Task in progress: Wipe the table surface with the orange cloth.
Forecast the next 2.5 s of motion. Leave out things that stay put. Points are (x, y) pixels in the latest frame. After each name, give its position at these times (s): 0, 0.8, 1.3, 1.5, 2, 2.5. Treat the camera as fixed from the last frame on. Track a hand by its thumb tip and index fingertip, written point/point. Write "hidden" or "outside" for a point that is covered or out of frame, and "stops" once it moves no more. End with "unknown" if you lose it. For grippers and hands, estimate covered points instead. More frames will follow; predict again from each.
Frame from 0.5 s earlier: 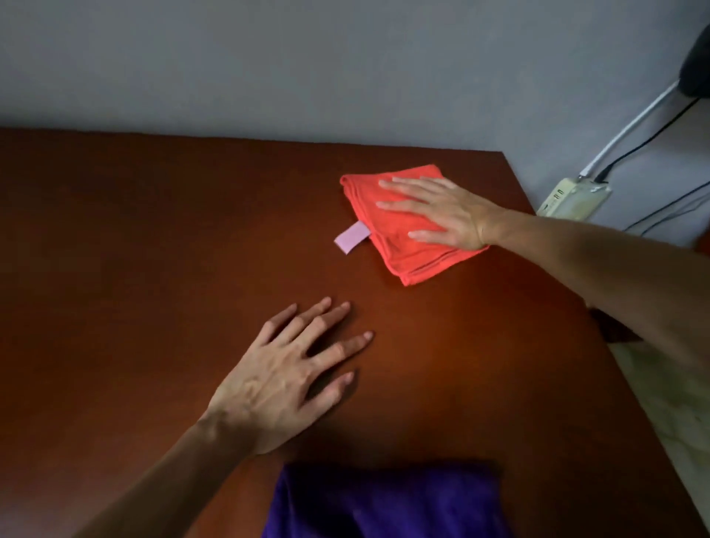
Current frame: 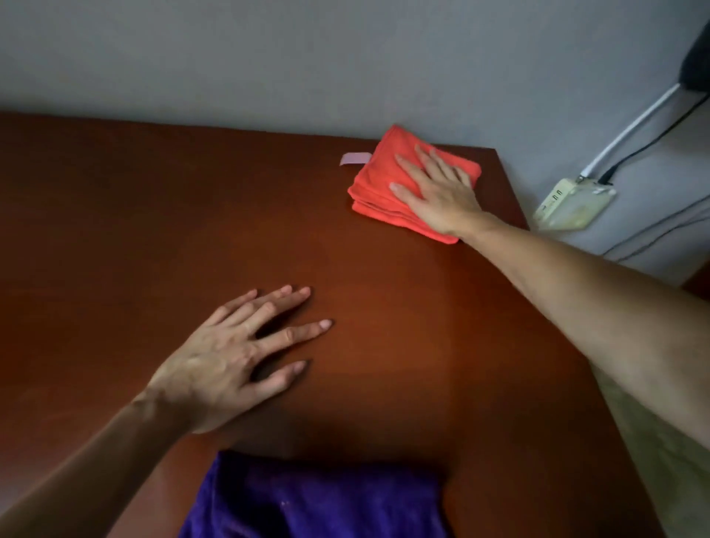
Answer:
orange cloth with pink tag: (413, 184) (486, 341) (476, 183) (474, 184) (509, 364) (562, 507)
left hand: (301, 362)/(325, 316) (372, 351)/(365, 312) (379, 341)/(374, 300) (381, 339)/(374, 297) (400, 359)/(372, 309) outside/(390, 475)
right hand: (392, 186)/(396, 155) (477, 352)/(445, 309) (462, 186)/(444, 160) (458, 187)/(451, 158) (491, 382)/(475, 320) (541, 533)/(514, 450)

